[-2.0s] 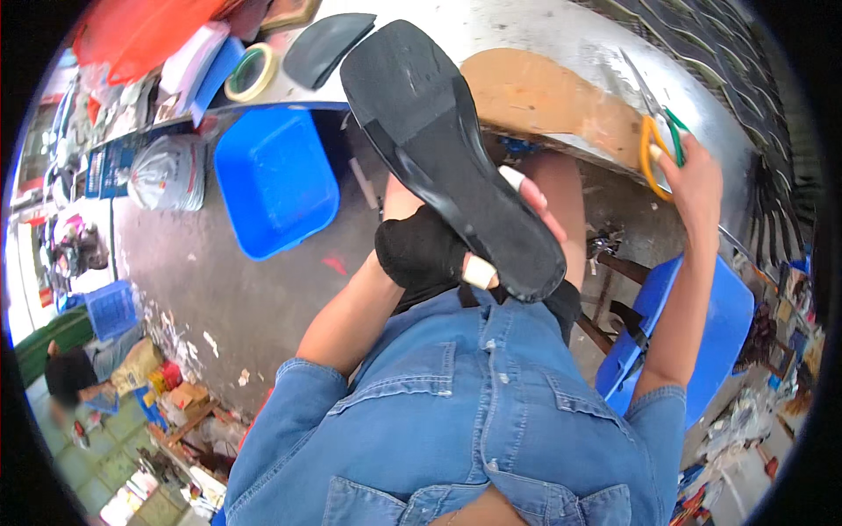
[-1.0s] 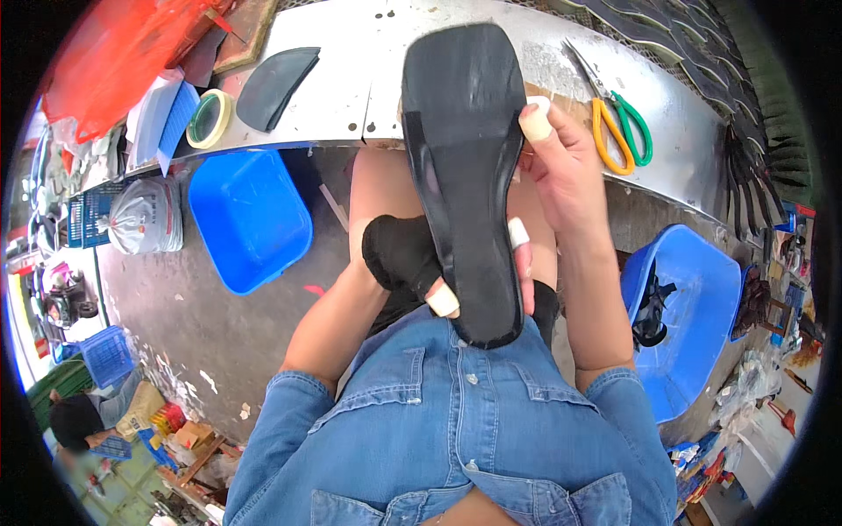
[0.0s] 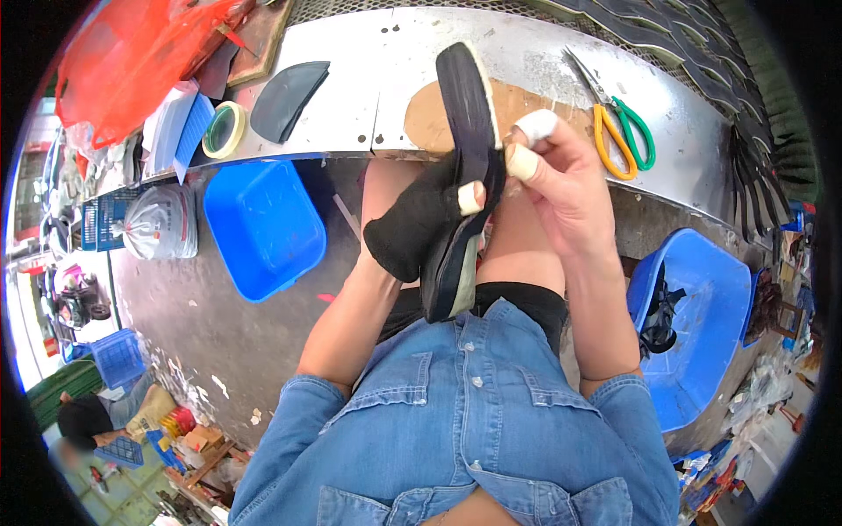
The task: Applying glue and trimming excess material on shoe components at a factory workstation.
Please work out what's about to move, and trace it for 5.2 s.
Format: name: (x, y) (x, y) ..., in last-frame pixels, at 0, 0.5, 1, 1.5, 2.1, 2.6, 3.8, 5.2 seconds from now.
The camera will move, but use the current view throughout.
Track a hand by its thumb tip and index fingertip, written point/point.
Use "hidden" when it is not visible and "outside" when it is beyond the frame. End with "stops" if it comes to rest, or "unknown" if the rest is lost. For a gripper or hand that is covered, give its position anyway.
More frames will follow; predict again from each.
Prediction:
black insole with cream and olive underside: (471, 178) (488, 151) (499, 149) (488, 93) (490, 123) (486, 134) (482, 125) (499, 106)
left hand: (484, 187)/(497, 175) (464, 149)/(462, 132) (476, 139)/(477, 152) (502, 166)/(457, 110) (454, 133)/(461, 114) (451, 133)/(453, 113) (441, 131)/(454, 110) (529, 194)/(473, 103)
right hand: (506, 156)/(507, 144) (530, 119)/(529, 114) (533, 124)/(536, 105) (500, 144)/(506, 101) (512, 157)/(501, 126) (558, 130)/(531, 113) (497, 175)/(508, 123) (509, 163)/(521, 140)

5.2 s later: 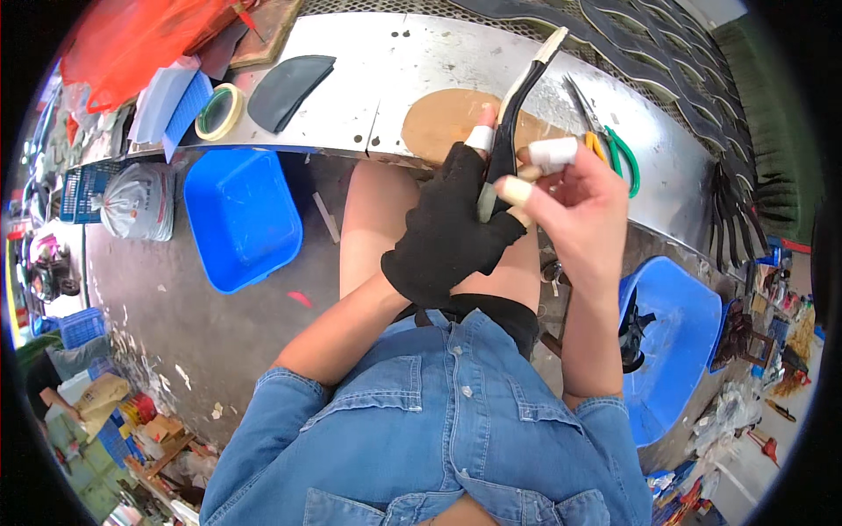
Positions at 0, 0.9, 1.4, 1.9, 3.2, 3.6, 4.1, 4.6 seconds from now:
black insole with cream and olive underside: (507, 125) (514, 154) (485, 148) (480, 168) (492, 144) (479, 130) (526, 89) (528, 98)
scissors with yellow and green handles: (600, 134) (600, 134) (599, 137) (559, 226) (620, 152) stops
dark grey leather toe piece: (287, 91) (287, 91) (287, 91) (287, 91) (287, 91) (287, 91) (288, 83) (322, 88)
left hand: (525, 212)/(481, 119) (470, 159)/(493, 148) (445, 131)/(462, 134) (453, 157)/(461, 159) (462, 131)/(470, 126) (451, 130)/(459, 126) (280, 113)/(257, 101) (301, 114)/(273, 98)
right hand: (511, 180)/(525, 160) (535, 138)/(528, 135) (611, 163)/(625, 149) (561, 276)/(571, 216) (531, 156)/(526, 137) (501, 163)/(510, 122) (557, 125)/(576, 110) (385, 139)/(388, 116)

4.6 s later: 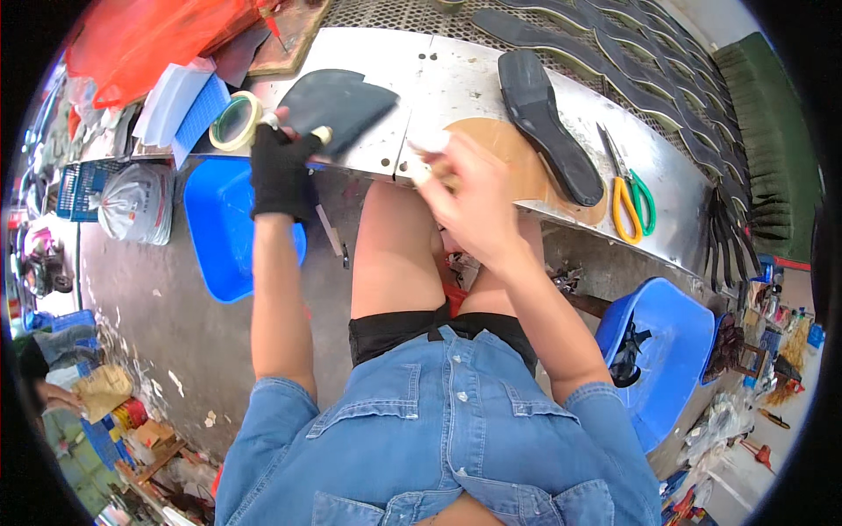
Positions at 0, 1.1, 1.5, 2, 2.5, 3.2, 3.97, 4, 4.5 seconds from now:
black insole with cream and olive underside: (546, 129) (546, 129) (546, 129) (546, 129) (537, 114) (560, 155) (512, 202) stops
dark grey leather toe piece: (345, 110) (397, 114) (409, 114) (485, 108) (418, 129) (474, 122) (478, 104) stops
dark grey leather toe piece: hidden (376, 118) (378, 117) (370, 125) (361, 125) (349, 126) stops
left hand: (322, 136)/(292, 117) (383, 158)/(364, 133) (379, 149)/(362, 126) (341, 126)/(346, 100) (361, 132)/(372, 115) (425, 118)/(434, 95) (375, 109)/(482, 108) (375, 110)/(482, 109) (440, 146)/(467, 128)
right hand: (418, 172)/(420, 148) (402, 148)/(397, 139) (404, 142)/(401, 137) (471, 131)/(473, 125) (546, 150)/(574, 128) (591, 174)/(576, 150) (544, 237)/(539, 206) stops

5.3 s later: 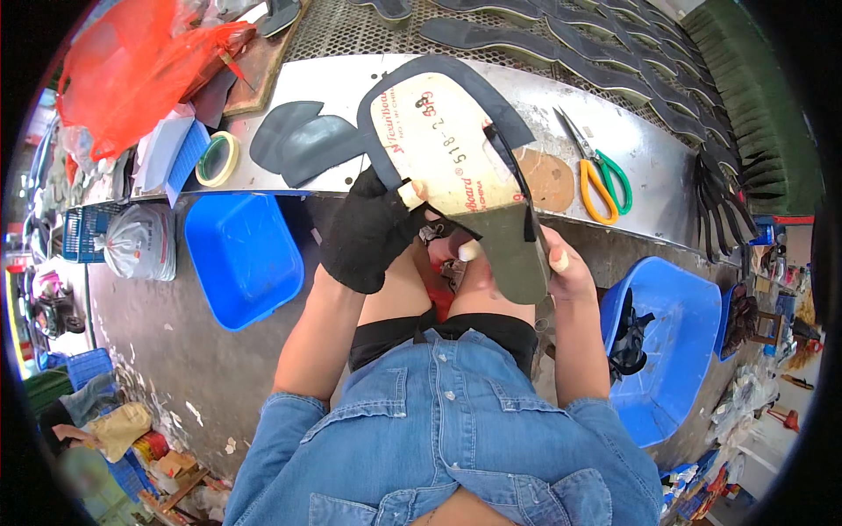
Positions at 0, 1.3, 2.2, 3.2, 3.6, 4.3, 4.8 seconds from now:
black insole with cream and olive underside: (471, 181) (508, 160) (689, 202) (686, 178) stops
dark grey leather toe piece: (428, 72) (466, 106) (682, 169) (683, 144) stops
black insole with grey forefoot: (279, 14) (279, 14) (279, 14) (279, 14) (279, 14) outside (548, 94)
left hand: (425, 190)/(429, 160) (493, 173)/(498, 164) (524, 215)/(541, 193) (318, 160)/(314, 139) (300, 30)/(308, 30) (303, 11)/(307, 14) (476, 190)/(481, 177)
right hand: (567, 248)/(485, 222) (544, 240)/(572, 189) (685, 237)/(706, 235) (470, 157)/(470, 134) (510, 152)/(512, 135) (508, 156)/(509, 140) (575, 86)/(555, 68)

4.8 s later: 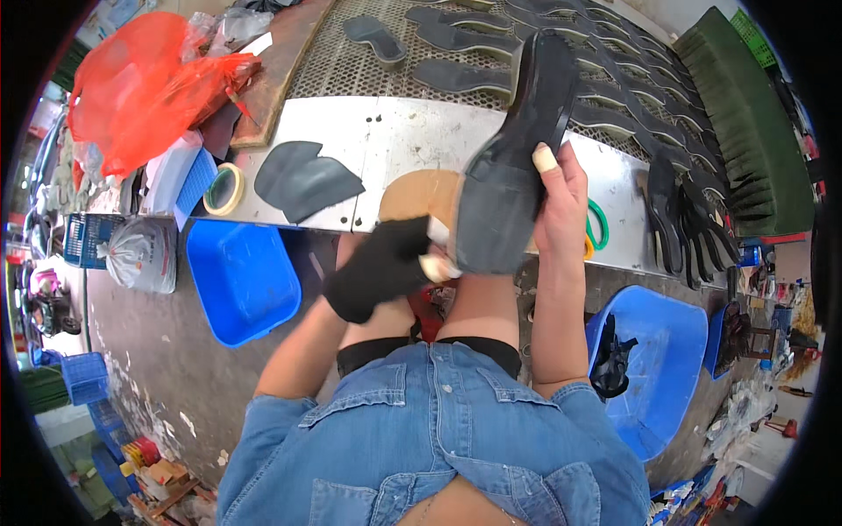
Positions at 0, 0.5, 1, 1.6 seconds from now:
black insole with grey forefoot: (518, 155) (490, 226) (473, 216) (480, 209)
left hand: (450, 244)/(457, 230) (474, 210)/(467, 227) (456, 215)/(442, 223) (458, 232)/(465, 217)
right hand: (545, 145)/(531, 124) (504, 216)/(488, 185) (492, 218)/(497, 219) (500, 206)/(499, 190)

